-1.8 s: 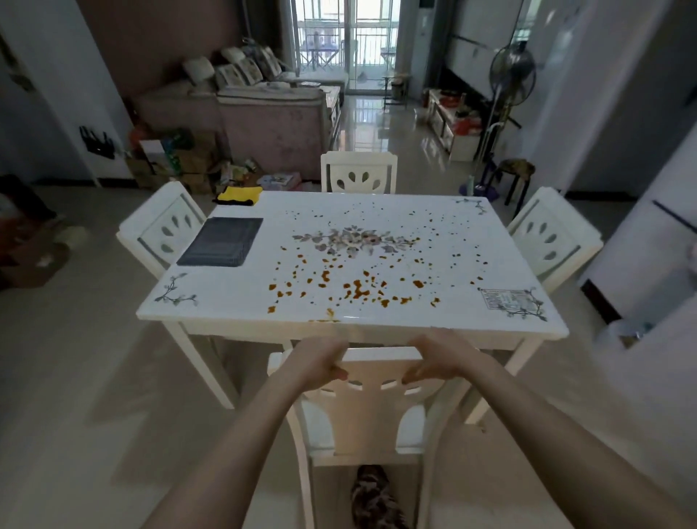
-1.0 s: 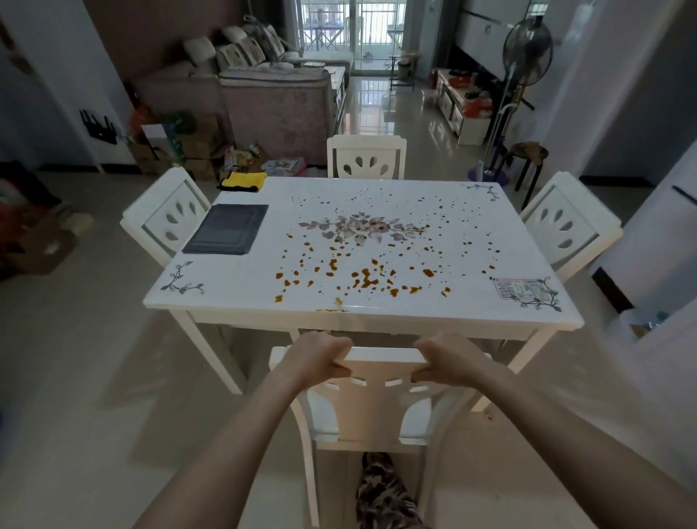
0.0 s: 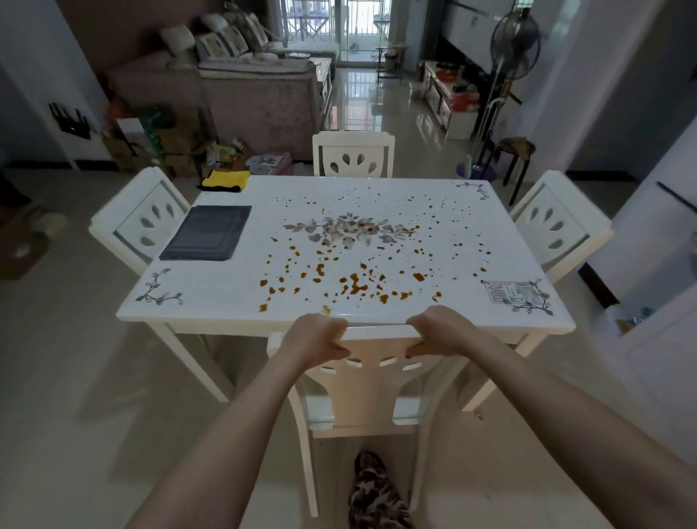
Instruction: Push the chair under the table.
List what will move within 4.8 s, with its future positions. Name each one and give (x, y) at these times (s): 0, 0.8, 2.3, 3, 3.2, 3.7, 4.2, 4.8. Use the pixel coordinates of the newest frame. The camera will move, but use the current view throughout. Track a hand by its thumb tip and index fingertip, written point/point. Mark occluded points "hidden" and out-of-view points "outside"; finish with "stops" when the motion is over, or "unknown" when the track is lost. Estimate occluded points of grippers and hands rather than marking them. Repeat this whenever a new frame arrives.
white wooden dining chair: (364, 387) (353, 414) (366, 433) (374, 438) (366, 433) (368, 412) (364, 379) (353, 353)
left hand: (348, 349)/(335, 337) (331, 391)/(320, 382) (344, 424)/(337, 413) (351, 451)/(355, 428) (333, 440)/(338, 420) (342, 417)/(339, 406) (342, 377)/(344, 364) (331, 358)/(334, 344)
right hand: (405, 351)/(416, 337) (392, 392)/(406, 378) (416, 432)/(429, 413) (423, 451)/(427, 431) (402, 450)/(411, 432) (409, 427)/(421, 407) (398, 377)/(404, 364) (384, 363)/(387, 348)

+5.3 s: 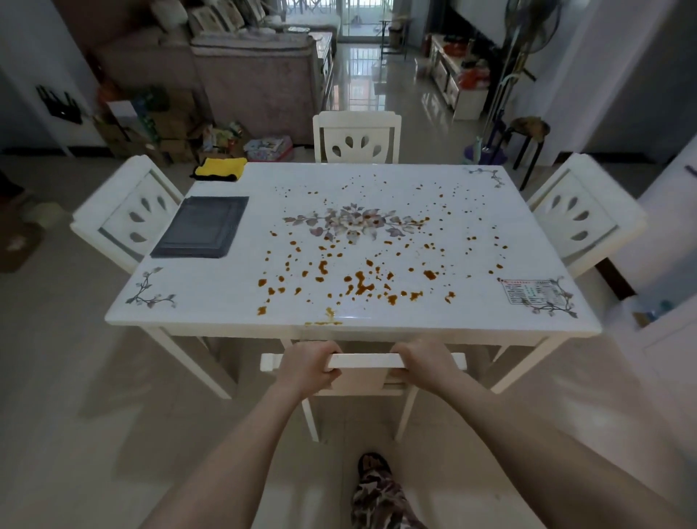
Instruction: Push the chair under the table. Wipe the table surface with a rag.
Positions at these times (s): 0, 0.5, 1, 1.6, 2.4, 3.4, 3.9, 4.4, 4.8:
white wooden dining chair: (360, 380) (364, 399) (369, 398) (365, 384) (355, 379) stops
left hand: (343, 366)/(342, 353) (348, 337)/(342, 309) (311, 364)/(311, 343) (291, 362)/(303, 354) (306, 362)/(306, 348) (91, 265)/(85, 256) outside outside outside
right hand: (392, 368)/(392, 352) (403, 335)/(400, 311) (449, 373)/(451, 332) (467, 366)/(454, 370) (448, 359)/(441, 353) (144, 234)/(149, 230) outside outside outside

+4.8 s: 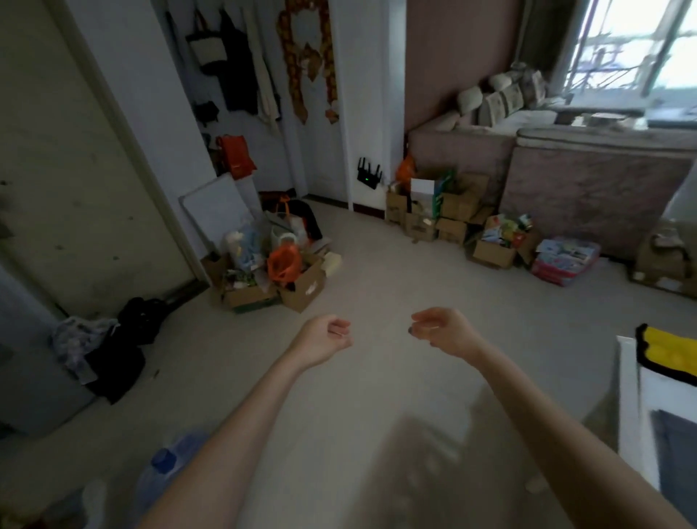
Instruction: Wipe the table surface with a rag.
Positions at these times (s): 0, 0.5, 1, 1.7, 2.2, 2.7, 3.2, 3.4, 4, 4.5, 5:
left hand: (353, 340)/(349, 326) (390, 256)/(393, 249) (509, 273)/(522, 266) (615, 361)/(653, 381) (621, 358)/(647, 383) (623, 362)/(648, 386) (647, 350)/(675, 368) (684, 323)/outside outside outside outside
right hand: (413, 329)/(415, 320) (436, 267)/(446, 265) (559, 299)/(576, 304) (596, 442)/(638, 463) (610, 465)/(632, 455) (620, 464)/(633, 455) (645, 382)/(663, 413) (694, 355)/outside outside outside outside

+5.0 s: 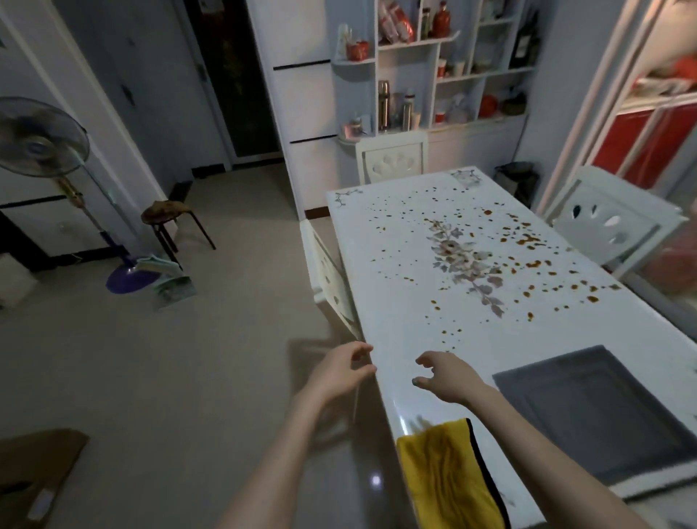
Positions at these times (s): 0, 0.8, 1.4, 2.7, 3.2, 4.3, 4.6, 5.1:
yellow rag with black trim: (451, 480) (451, 480) (449, 484) (457, 346) (414, 316) (578, 311) (610, 303) (573, 300)
left hand: (377, 368)/(372, 347) (371, 365)/(385, 352) (376, 369)/(401, 366) (363, 307)/(385, 300) (370, 300)/(386, 295) (516, 306)/(533, 274) (512, 310)/(529, 276) (506, 314)/(527, 278)
right hand: (412, 376)/(418, 357) (410, 413)/(447, 398) (422, 433)/(460, 446) (441, 311)/(469, 324) (399, 296)/(424, 294) (551, 288)/(580, 290) (581, 277)/(613, 283) (543, 287)/(565, 282)

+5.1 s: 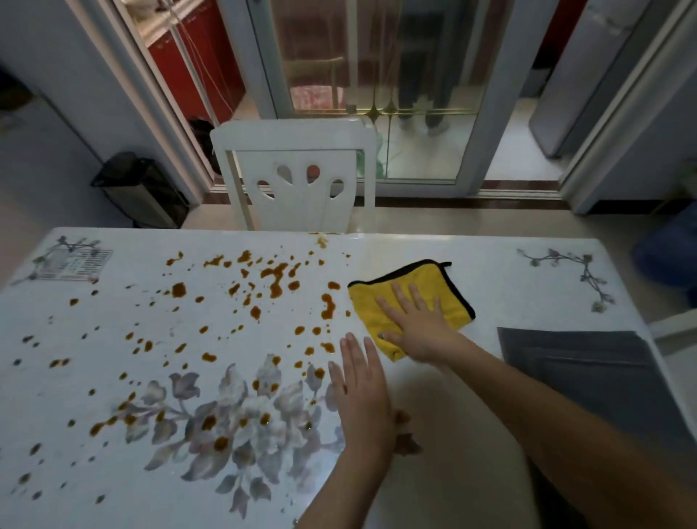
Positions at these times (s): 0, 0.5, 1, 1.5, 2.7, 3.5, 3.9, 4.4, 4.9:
yellow rag with black trim: (411, 308) (400, 304) (376, 277) (295, 347) (266, 457) outside outside outside outside
left hand: (405, 425)/(360, 348) (395, 432)/(342, 378) (293, 420)/(220, 372) (285, 435)/(220, 377) (272, 500)/(250, 431) outside outside outside outside
right hand: (380, 332)/(381, 296) (362, 315)/(371, 283) (337, 289)/(349, 261) (265, 383)/(266, 338) (295, 461)/(299, 408) outside outside outside outside

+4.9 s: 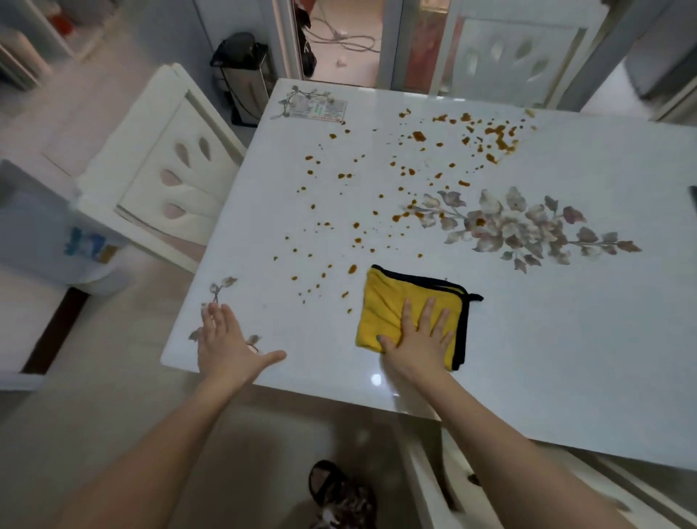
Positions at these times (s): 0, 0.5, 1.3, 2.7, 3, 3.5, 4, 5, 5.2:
yellow rag with black trim: (414, 317) (311, 296) (303, 245) (321, 158) (331, 135) (348, 116) (471, 113) (529, 129) (529, 144)
left hand: (286, 349)/(219, 304) (283, 346)/(218, 305) (284, 301)/(239, 277) (299, 187)/(266, 131) (305, 166)/(284, 117) (336, 153)/(312, 103) (415, 147)/(404, 105) (414, 115)/(413, 111) (396, 118)/(397, 113)
right hand: (381, 331)/(412, 297) (280, 313)/(309, 277) (271, 255)/(304, 226) (295, 164)/(322, 141) (306, 140)/(333, 120) (326, 122)/(348, 103) (449, 113)/(474, 103) (518, 130)/(527, 121) (512, 141)/(529, 135)

